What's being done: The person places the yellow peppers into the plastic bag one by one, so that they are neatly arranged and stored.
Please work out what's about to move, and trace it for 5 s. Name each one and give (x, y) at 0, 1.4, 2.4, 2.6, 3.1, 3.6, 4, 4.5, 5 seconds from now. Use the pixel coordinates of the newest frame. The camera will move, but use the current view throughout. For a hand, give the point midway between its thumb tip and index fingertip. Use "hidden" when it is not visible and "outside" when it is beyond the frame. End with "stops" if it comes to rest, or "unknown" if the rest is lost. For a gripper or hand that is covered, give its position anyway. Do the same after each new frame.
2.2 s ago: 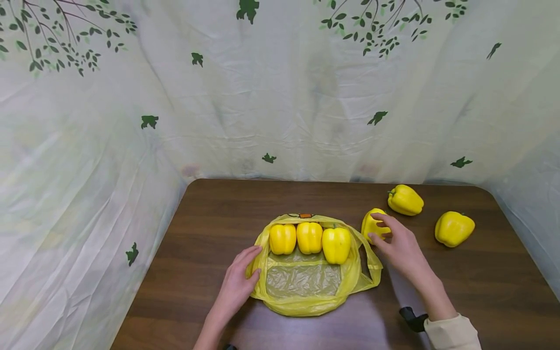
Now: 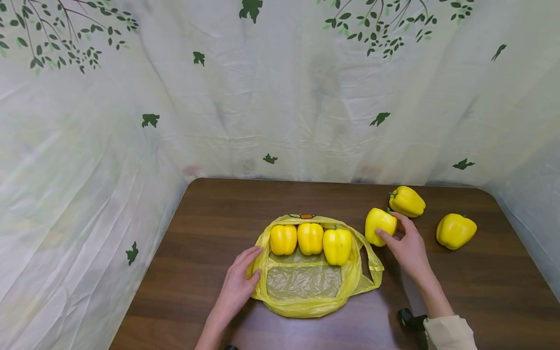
yellow bell pepper: (381, 227) (345, 246) (309, 267) (303, 270) (291, 275) (284, 278) (278, 278) stops
right hand: (376, 221) (340, 238) (304, 259) (298, 262) (287, 268) (278, 270) (273, 269) (272, 268) (278, 269)

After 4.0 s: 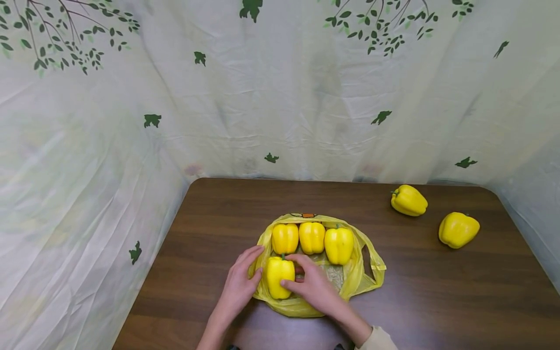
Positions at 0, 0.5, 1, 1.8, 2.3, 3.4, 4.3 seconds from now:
right hand: (274, 269) (273, 267) (280, 268) (308, 264) (335, 254) (373, 228) (385, 211)

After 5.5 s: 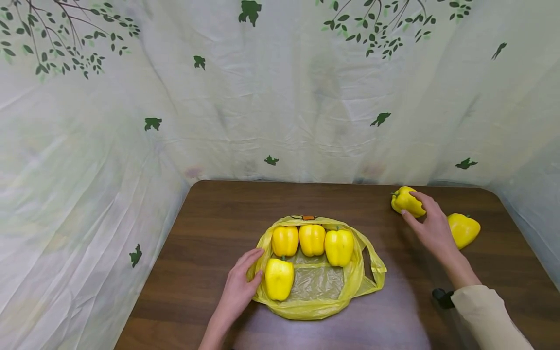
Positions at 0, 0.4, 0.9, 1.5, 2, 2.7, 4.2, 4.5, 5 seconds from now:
yellow bell pepper: (409, 202) (409, 201) (407, 201) (407, 201) (407, 204) (408, 208) (398, 223) (394, 227) (389, 230)
right hand: (398, 202) (399, 195) (398, 191) (399, 193) (399, 195) (402, 201) (396, 218) (392, 222) (387, 227)

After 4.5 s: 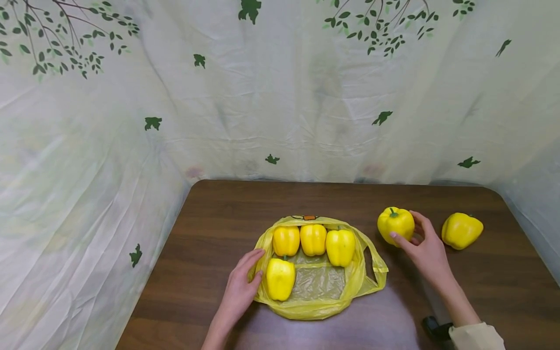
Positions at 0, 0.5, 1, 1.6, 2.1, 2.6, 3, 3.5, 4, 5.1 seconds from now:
yellow bell pepper: (396, 227) (391, 230) (382, 235) (364, 243) (347, 252) (336, 261) (326, 271) (316, 275) (310, 280) (307, 279)
right hand: (394, 222) (388, 226) (380, 231) (362, 238) (345, 247) (332, 256) (323, 262) (314, 268) (308, 271) (304, 271)

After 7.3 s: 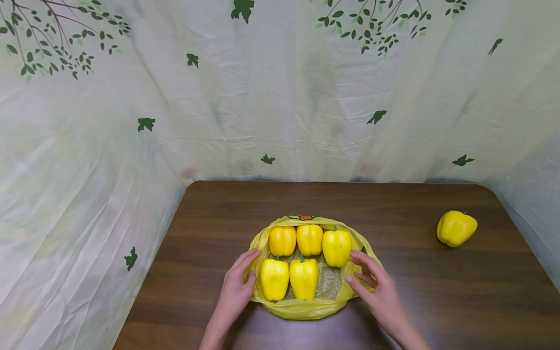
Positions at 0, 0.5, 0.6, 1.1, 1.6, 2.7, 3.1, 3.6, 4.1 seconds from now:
right hand: (340, 265) (368, 258) (373, 258) (402, 256) (431, 254) (455, 229) (459, 223) stops

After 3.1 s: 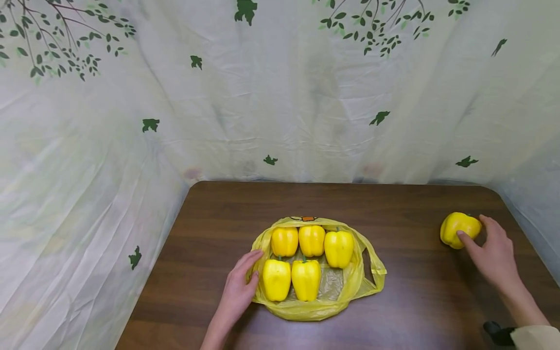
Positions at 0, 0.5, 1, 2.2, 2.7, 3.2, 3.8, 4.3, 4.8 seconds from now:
yellow bell pepper: (460, 230) (459, 230) (459, 230) (444, 237) (435, 241) (421, 245) (402, 252) (388, 259) (374, 266)
right hand: (463, 224) (460, 225) (461, 226) (444, 236) (436, 238) (422, 242) (402, 245) (385, 250) (371, 257)

